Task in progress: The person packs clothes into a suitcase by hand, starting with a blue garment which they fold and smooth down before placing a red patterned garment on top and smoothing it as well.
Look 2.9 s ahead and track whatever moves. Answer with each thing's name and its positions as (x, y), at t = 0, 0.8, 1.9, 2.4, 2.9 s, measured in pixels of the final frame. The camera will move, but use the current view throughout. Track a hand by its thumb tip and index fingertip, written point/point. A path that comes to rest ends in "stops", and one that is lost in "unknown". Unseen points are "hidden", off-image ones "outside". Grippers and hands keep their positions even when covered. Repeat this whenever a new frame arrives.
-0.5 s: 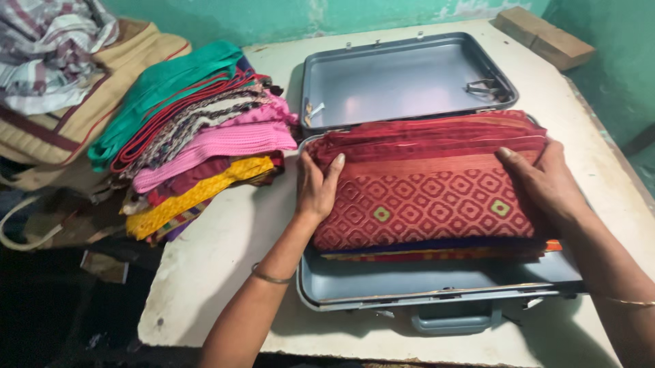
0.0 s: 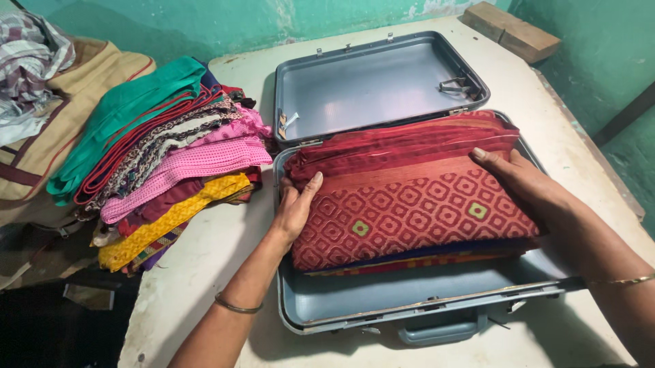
folded teal green garment: (125, 112) (125, 112) (125, 112) (111, 120) (104, 117)
left hand: (317, 176)/(306, 169) (325, 177)/(281, 157) (203, 99)/(161, 66) (183, 77)/(165, 70) (165, 74)/(172, 74)
right hand: (477, 152)/(477, 159) (477, 149)/(472, 143) (371, 202)/(367, 147) (297, 208)/(275, 175) (282, 211)/(261, 178)

